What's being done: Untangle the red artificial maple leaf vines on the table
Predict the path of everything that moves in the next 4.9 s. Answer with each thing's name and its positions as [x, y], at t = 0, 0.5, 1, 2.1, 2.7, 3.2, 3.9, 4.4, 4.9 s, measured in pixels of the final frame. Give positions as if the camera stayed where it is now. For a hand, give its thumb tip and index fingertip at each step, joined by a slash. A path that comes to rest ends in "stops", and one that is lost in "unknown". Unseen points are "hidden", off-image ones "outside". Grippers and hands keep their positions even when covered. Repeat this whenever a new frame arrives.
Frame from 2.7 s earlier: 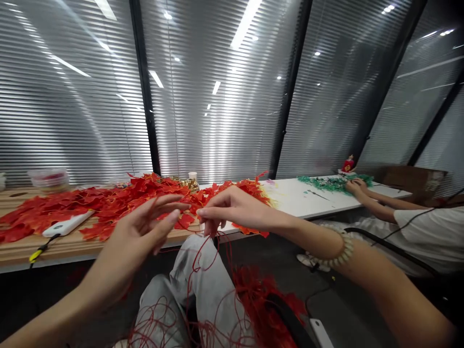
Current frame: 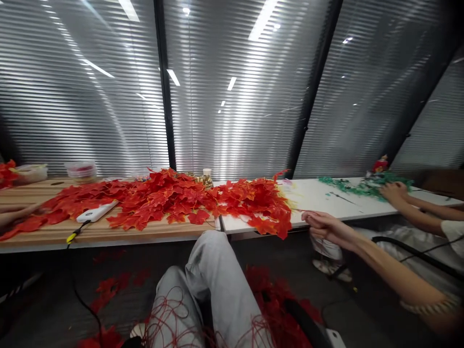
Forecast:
thin red string: [218, 211] [191, 245] [194, 236] [216, 218] [218, 195] [209, 204] [208, 189] stops
red artificial maple leaf sprig: hidden hidden hidden hidden [211, 205] [212, 196] [208, 194] stops
right hand: [308, 215]/[302, 221] [267, 220]/[260, 229] [225, 230]/[224, 237] [221, 217]/[217, 222] [222, 186]/[223, 191] [216, 177]/[217, 180] [211, 185]/[212, 188] stops

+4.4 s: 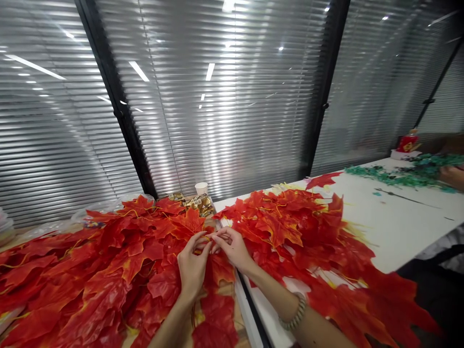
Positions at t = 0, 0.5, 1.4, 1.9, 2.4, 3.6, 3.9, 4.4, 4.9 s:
thin red string: [213, 240] [213, 241] [213, 240] [213, 242] [213, 244] [213, 242] [215, 239] [223, 270] [221, 277]
red artificial maple leaf sprig: [216, 251] [216, 253] [211, 235] [210, 230] [211, 231] [211, 229] [211, 229] [231, 225] [255, 216]
left hand: [210, 241]/[206, 232] [211, 242]/[208, 232] [212, 245]/[208, 230] [214, 248]/[209, 232] [214, 251]/[210, 233] [212, 246]/[209, 234] [215, 245]/[216, 233] [227, 252]/[226, 244] [226, 272]/[228, 260]
right hand: [214, 237]/[217, 238] [214, 238]/[215, 239] [214, 240]/[216, 241] [213, 242]/[216, 244] [212, 246]/[217, 247] [215, 241]/[215, 241] [215, 242]/[215, 242] [237, 217]/[237, 219] [262, 207]/[260, 208]

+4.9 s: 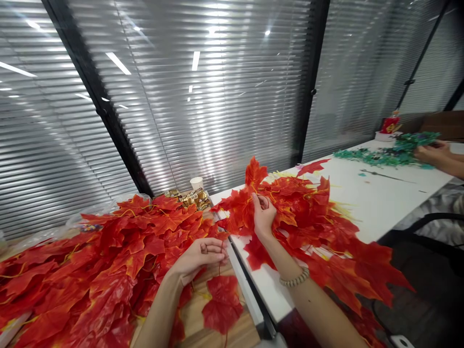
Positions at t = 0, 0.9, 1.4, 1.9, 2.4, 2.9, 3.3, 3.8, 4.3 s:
thin red string: [220, 263] [216, 254] [222, 262] [226, 266] [225, 265] [225, 265] [225, 265] [218, 293] [224, 286]
red artificial maple leaf sprig: [249, 205] [240, 213] hidden hidden hidden hidden hidden hidden hidden
red artificial maple leaf sprig: [200, 293] [200, 293] [200, 293] [200, 293] [194, 294] [195, 293] [194, 293] [193, 262] [197, 254]
left hand: [225, 258]/[227, 247] [216, 232]/[218, 243] [217, 236]/[217, 232] [199, 238]/[195, 240] [186, 270]/[185, 264] [195, 264]/[192, 246] [192, 257]/[187, 252] [193, 233]/[183, 243] [195, 225]/[194, 233]
right hand: [256, 196]/[254, 197] [214, 228]/[210, 232] [218, 226]/[216, 228] [216, 228]/[215, 230] [214, 231]/[214, 231] [214, 232]/[215, 232] [214, 232]/[214, 232] [214, 232]/[215, 231] [211, 241]/[212, 239]

